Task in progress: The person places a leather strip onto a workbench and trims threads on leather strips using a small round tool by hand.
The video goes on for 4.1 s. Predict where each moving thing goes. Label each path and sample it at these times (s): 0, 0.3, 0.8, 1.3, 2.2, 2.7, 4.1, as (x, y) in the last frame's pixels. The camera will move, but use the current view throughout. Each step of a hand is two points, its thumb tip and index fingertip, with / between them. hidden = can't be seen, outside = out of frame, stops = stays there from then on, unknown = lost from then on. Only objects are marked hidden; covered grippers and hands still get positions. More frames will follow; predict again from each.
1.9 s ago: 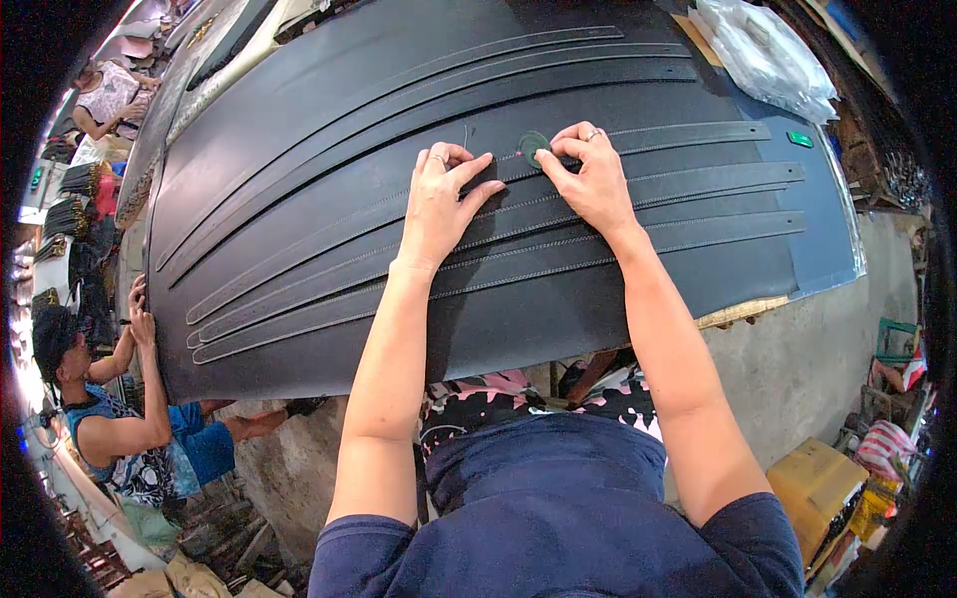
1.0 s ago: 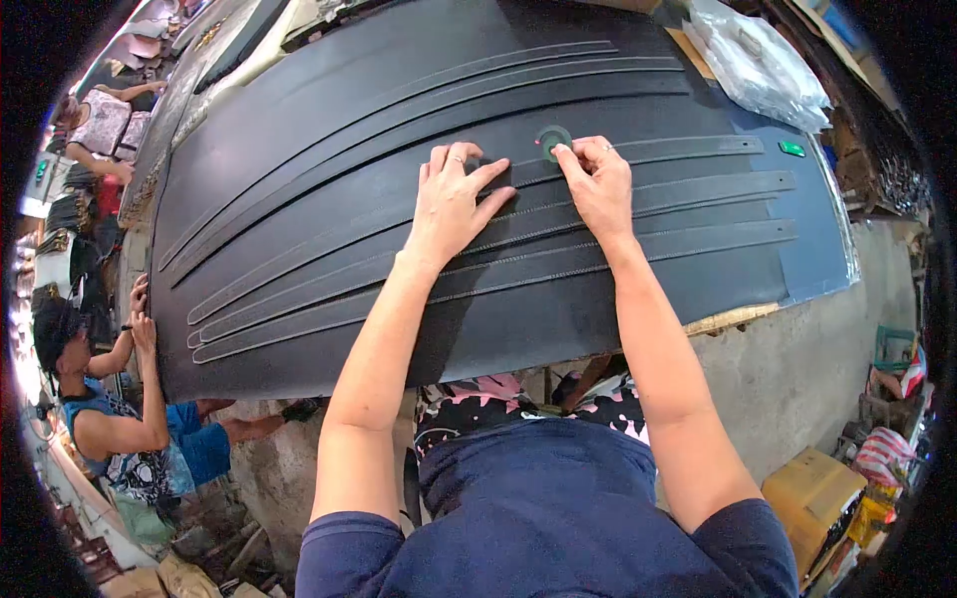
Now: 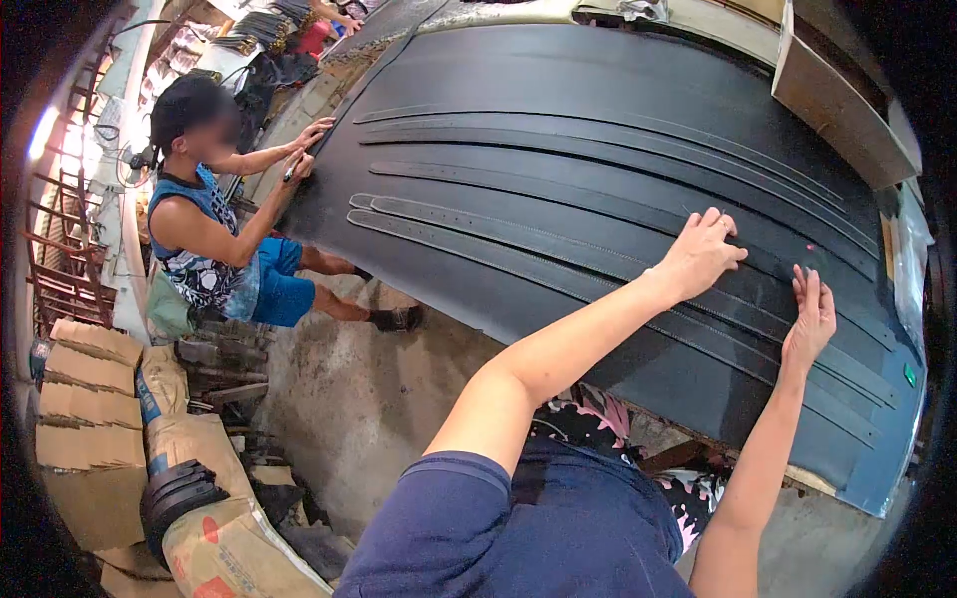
small round green coil tool: (809, 263) (808, 262) (799, 263) (787, 253) (745, 258) (743, 257) (808, 263)
long black stitched leather strip: (662, 220) (668, 224) (703, 236) (699, 235) (698, 237) (694, 236) (691, 227)
left hand: (732, 270)/(742, 257) (721, 281)/(736, 276) (728, 265)/(741, 252) (732, 268)/(735, 265) (722, 247)/(720, 241) (722, 246)/(719, 239) (689, 238)/(695, 205)
right hand: (812, 274)/(807, 267) (810, 272)/(802, 269) (799, 270)/(792, 277) (788, 261)/(782, 267) (746, 266)/(754, 273) (745, 266)/(754, 273) (809, 269)/(799, 282)

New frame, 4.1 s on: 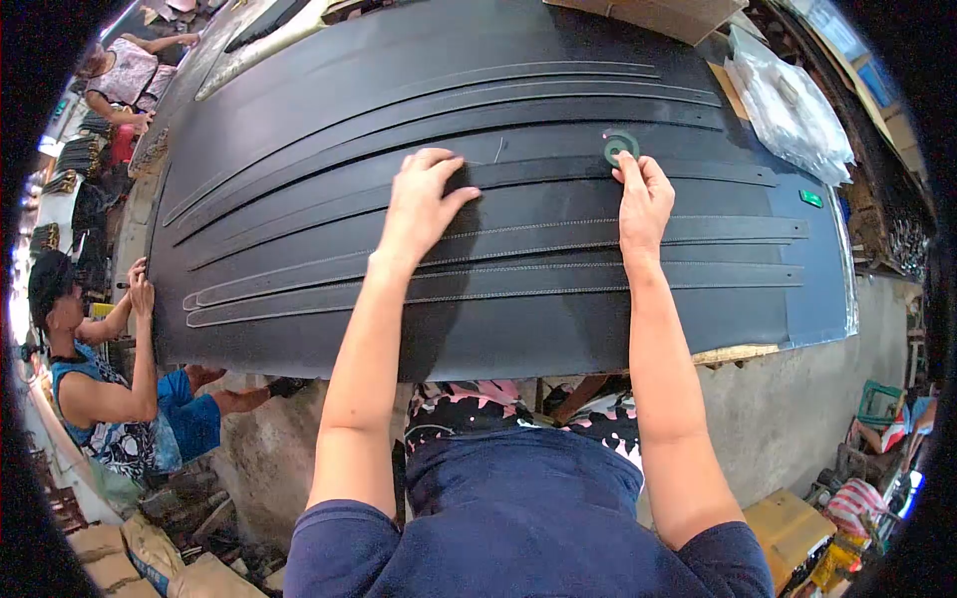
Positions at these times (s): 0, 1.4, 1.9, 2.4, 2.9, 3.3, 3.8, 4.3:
small round green coil tool: (621, 148) (646, 147) (696, 185) (749, 190) (732, 191) (729, 192) (730, 195) (755, 199)
long black stitched leather strip: (471, 176) (426, 189) (514, 183) (522, 186) (538, 180) (538, 180) (537, 181) (470, 190)
left hand: (469, 190)/(461, 154) (560, 229)/(554, 184) (572, 192)/(585, 178) (642, 209)/(646, 191) (678, 213)/(681, 197) (679, 212)/(681, 197) (678, 213)/(681, 197) (712, 213)/(709, 201)
right hand: (624, 153)/(620, 171) (654, 153)/(646, 156) (701, 198)/(693, 203) (755, 195)/(754, 210) (737, 194)/(738, 204) (736, 195)/(738, 206) (736, 196)/(740, 206) (756, 201)/(749, 205)

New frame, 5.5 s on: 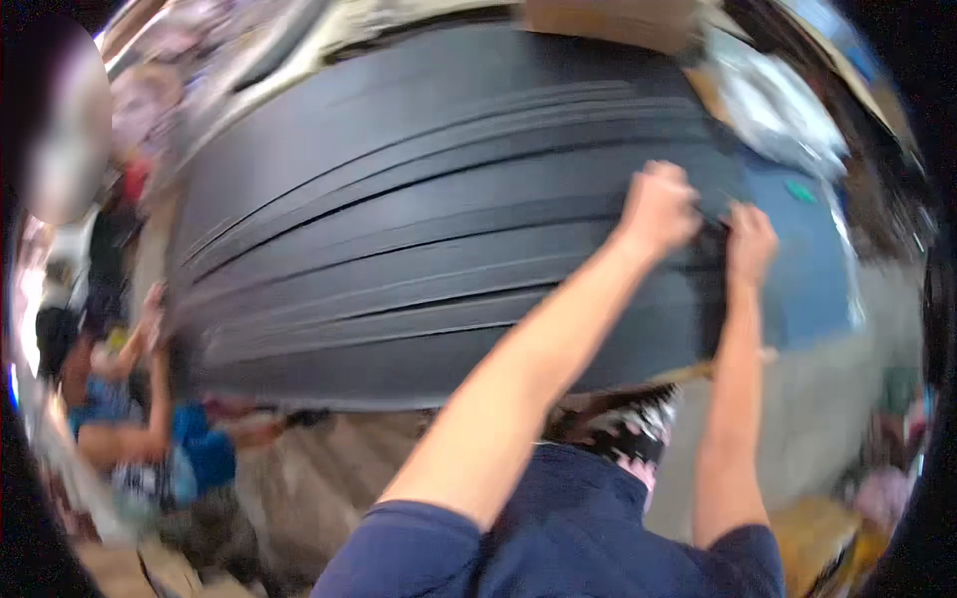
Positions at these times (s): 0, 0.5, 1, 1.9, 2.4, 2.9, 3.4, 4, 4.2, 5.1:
small round green coil tool: (733, 211) (726, 215) (734, 212) (720, 212) (717, 213) (716, 212) (718, 215) (715, 212) (734, 205) (747, 198)
long black stitched leather strip: (449, 226) (520, 212) (524, 212) (523, 213) (526, 215) (528, 213) (524, 212) (525, 212) (532, 199) (528, 196)
left hand: (690, 215)/(691, 204) (695, 211)/(696, 197) (696, 206)/(699, 208) (701, 209)/(698, 206) (702, 214)/(698, 211) (702, 212)/(698, 209) (698, 211)/(695, 207) (682, 214)/(682, 198) (685, 203)/(690, 190) (701, 191)/(702, 187)

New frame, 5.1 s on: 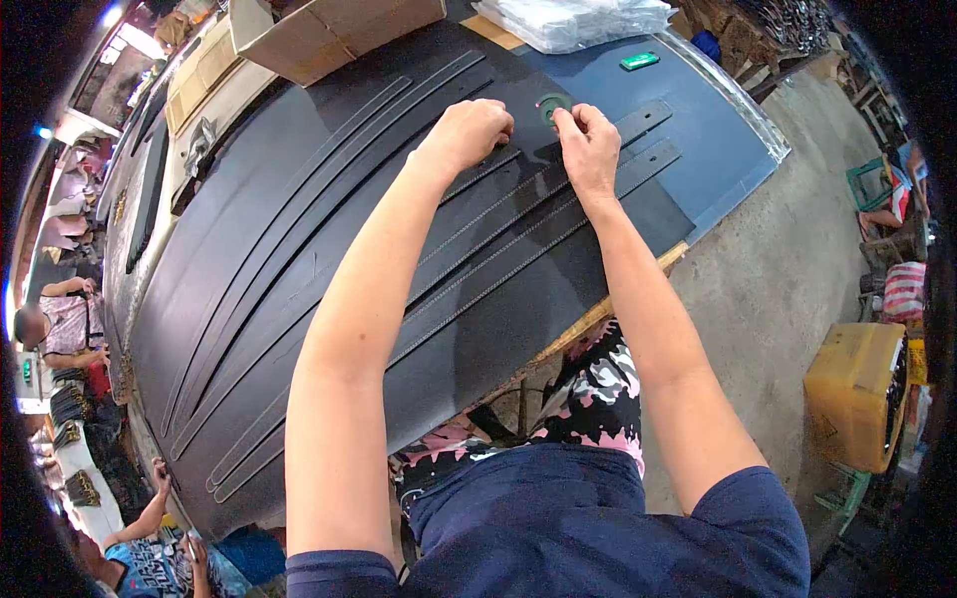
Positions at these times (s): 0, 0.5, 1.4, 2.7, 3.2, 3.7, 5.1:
small round green coil tool: (553, 109) (533, 120) (517, 137) (522, 135) (534, 145) stops
left hand: (503, 135)/(504, 131) (500, 140)/(495, 136) (498, 143)/(493, 144) (483, 139)/(480, 135) (481, 144)/(480, 138) (482, 140)/(481, 135) (481, 136)/(475, 128)
right hand: (559, 112)/(566, 126) (537, 123)/(549, 131) (521, 137)/(534, 140) (526, 135)/(542, 139) (540, 144)/(551, 147) stops

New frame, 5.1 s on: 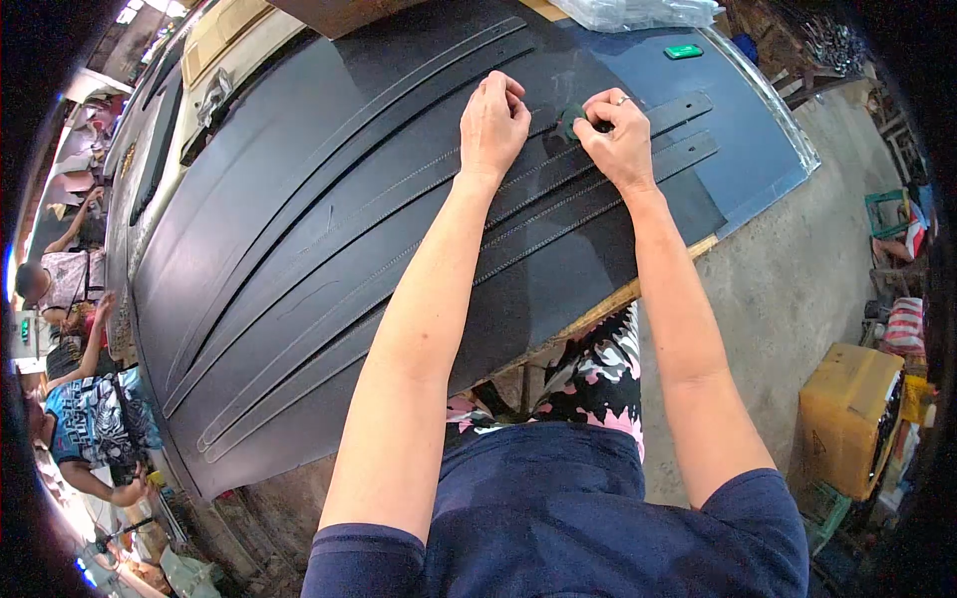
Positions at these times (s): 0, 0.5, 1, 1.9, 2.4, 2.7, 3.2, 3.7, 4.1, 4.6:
small round green coil tool: (573, 121) (571, 122) (572, 122) (619, 101) (604, 80) (602, 82) (318, 211) (331, 208) (315, 222) (211, 326)
long black stitched leather strip: (360, 220) (360, 222) (360, 222) (333, 234) (333, 234) (333, 234) (333, 234) (312, 233) (301, 239) (335, 269)
left hand: (519, 101)/(514, 92) (520, 101)/(515, 93) (519, 101)/(514, 92) (567, 128)/(528, 106) (409, 258)/(398, 214) (273, 362)/(256, 337) (266, 369)/(254, 354) (265, 341)/(253, 335) (260, 330)/(244, 321) (279, 391)/(255, 364)
right hand: (580, 122)/(591, 124) (580, 123)/(591, 125) (579, 123)/(588, 124) (625, 94)/(619, 96) (611, 86)/(609, 100) (615, 83)/(611, 85) (323, 211)/(337, 220) (329, 209)/(337, 210) (312, 219)/(324, 220) (210, 333)/(222, 326)

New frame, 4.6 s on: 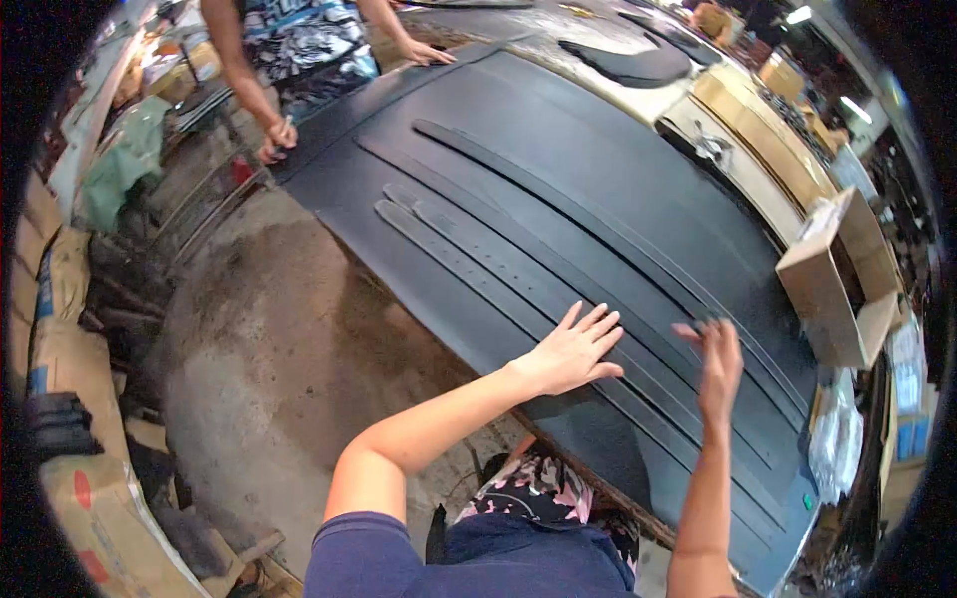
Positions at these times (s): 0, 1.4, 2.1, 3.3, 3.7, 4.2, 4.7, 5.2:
small round green coil tool: (707, 320) (664, 271) (668, 283) (788, 373) (801, 429) (803, 425) (800, 426) (796, 429)
left hand: (615, 373)/(616, 327) (595, 312)/(591, 276) (473, 202)/(456, 167) (585, 328)/(580, 280) (643, 327)/(652, 308) (710, 365)/(709, 355) (728, 374)/(723, 363) (728, 392)/(725, 386)
right hand: (712, 329)/(700, 326) (669, 275)/(657, 283) (675, 286)/(662, 293) (789, 383)/(782, 378) (799, 435)/(794, 431) (802, 430)/(797, 426) (796, 433)/(793, 428) (791, 436)/(788, 431)

